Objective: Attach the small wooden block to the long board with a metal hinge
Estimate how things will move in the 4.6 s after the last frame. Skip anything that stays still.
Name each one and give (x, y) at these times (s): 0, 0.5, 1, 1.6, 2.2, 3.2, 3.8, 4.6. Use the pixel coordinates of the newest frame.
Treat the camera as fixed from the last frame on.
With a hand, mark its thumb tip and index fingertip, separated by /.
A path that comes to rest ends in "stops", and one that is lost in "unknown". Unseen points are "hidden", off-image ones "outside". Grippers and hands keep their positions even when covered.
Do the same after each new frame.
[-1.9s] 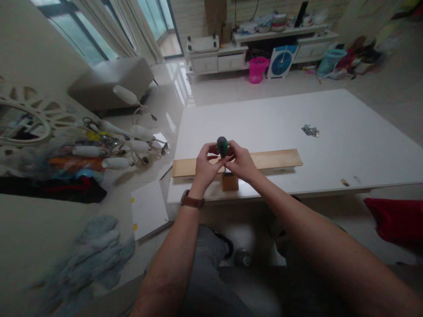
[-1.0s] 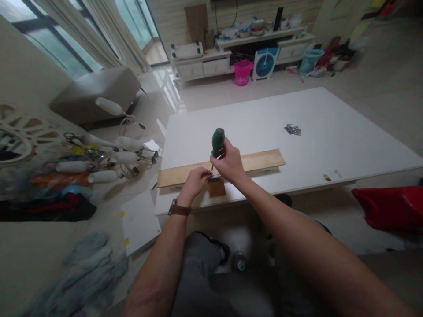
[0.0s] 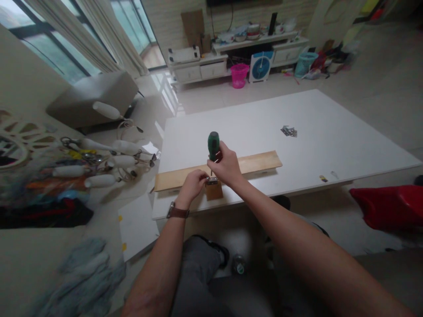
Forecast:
green-handled screwdriver: (213, 151) (213, 151) (214, 150) (214, 150) (213, 153) (207, 173) (204, 174) (203, 179)
right hand: (211, 162)/(212, 155) (210, 162)/(215, 156) (211, 161)/(215, 155) (212, 161)/(216, 156) (212, 163)/(214, 158) (210, 178)/(208, 177) (205, 178)/(207, 178) (207, 180)/(203, 179)

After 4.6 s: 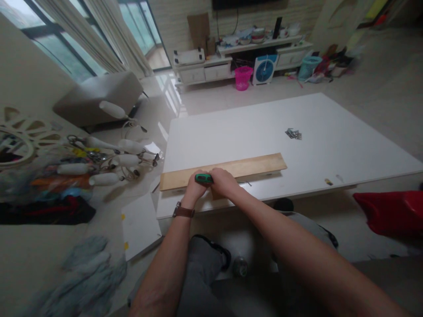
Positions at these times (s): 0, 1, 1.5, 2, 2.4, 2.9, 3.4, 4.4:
green-handled screwdriver: (208, 180) (210, 178) (216, 173) (218, 172) (232, 167) (263, 184) (261, 180) (271, 179)
small wooden block with metal hinge: (218, 195) (220, 193) (219, 192) (218, 193) (218, 192) (219, 187) (216, 183) (239, 172)
left hand: (208, 180)/(209, 182) (209, 180)/(207, 180) (212, 180)/(214, 182) (213, 179)/(214, 183) (211, 179)/(212, 180) (212, 175)/(213, 175) (214, 169)/(214, 171) (238, 179)/(234, 168)
right hand: (212, 180)/(208, 179) (214, 180)/(212, 181) (213, 179)/(216, 179) (217, 178)/(217, 178) (232, 173)/(232, 174) (264, 183)/(263, 185) (260, 180)/(256, 179) (246, 187)/(261, 179)

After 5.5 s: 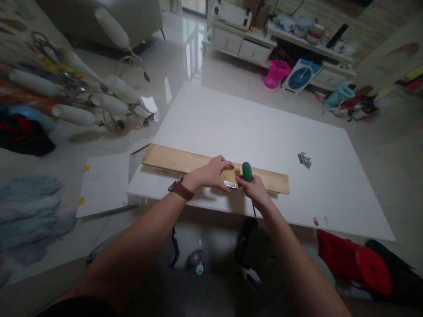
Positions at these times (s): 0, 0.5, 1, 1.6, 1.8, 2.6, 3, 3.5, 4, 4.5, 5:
green-handled screwdriver: (249, 177) (257, 174) (273, 168) (267, 158) (263, 160) (264, 163) (259, 165) (257, 166) stops
left hand: (229, 189)/(233, 170) (230, 185)/(233, 166) (233, 183)/(239, 164) (234, 169)/(242, 168) (232, 173)/(240, 173) (234, 176)/(237, 179) (234, 179)/(238, 181) (233, 178)/(240, 178) (237, 178)/(239, 182) stops
right hand: (234, 177)/(237, 180) (247, 173)/(248, 173) (264, 169)/(270, 168) (256, 161)/(269, 154) (254, 163)/(265, 156) (252, 166)/(266, 159) (249, 169)/(263, 161) (248, 174)/(261, 162) (246, 173)/(259, 159) (239, 174)/(249, 169) (242, 174)/(248, 168)

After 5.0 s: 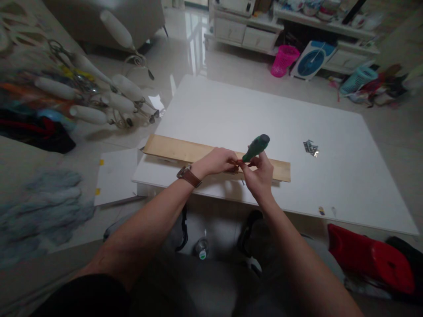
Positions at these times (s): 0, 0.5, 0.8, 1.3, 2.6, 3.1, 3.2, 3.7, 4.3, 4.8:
left hand: (235, 166)/(236, 170) (235, 167)/(236, 170) (235, 165)/(236, 169) (235, 165)/(237, 169) (235, 165)/(237, 168) (235, 166)/(237, 169) (235, 165)/(238, 168) (233, 163)/(241, 161) (237, 164)/(240, 166) (231, 163)/(245, 160)

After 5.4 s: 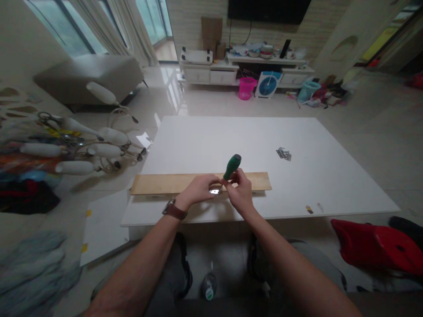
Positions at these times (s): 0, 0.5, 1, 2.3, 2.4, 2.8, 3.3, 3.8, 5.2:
green-handled screwdriver: (231, 170) (228, 168) (225, 169) (221, 169) (223, 169) (225, 169) (229, 167) (230, 168) (224, 169)

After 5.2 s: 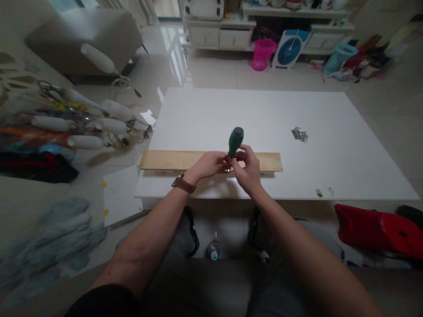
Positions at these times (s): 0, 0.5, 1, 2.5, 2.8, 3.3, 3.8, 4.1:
green-handled screwdriver: (234, 146) (237, 142) (240, 145) (248, 146) (243, 153) (243, 155) (233, 161) (232, 161)
right hand: (229, 158)/(232, 147) (231, 157)/(235, 147) (231, 157)/(236, 149) (243, 158)/(244, 152) (239, 158)/(245, 156) (234, 156)/(237, 161) (226, 167)/(227, 168) (225, 168)/(226, 168)

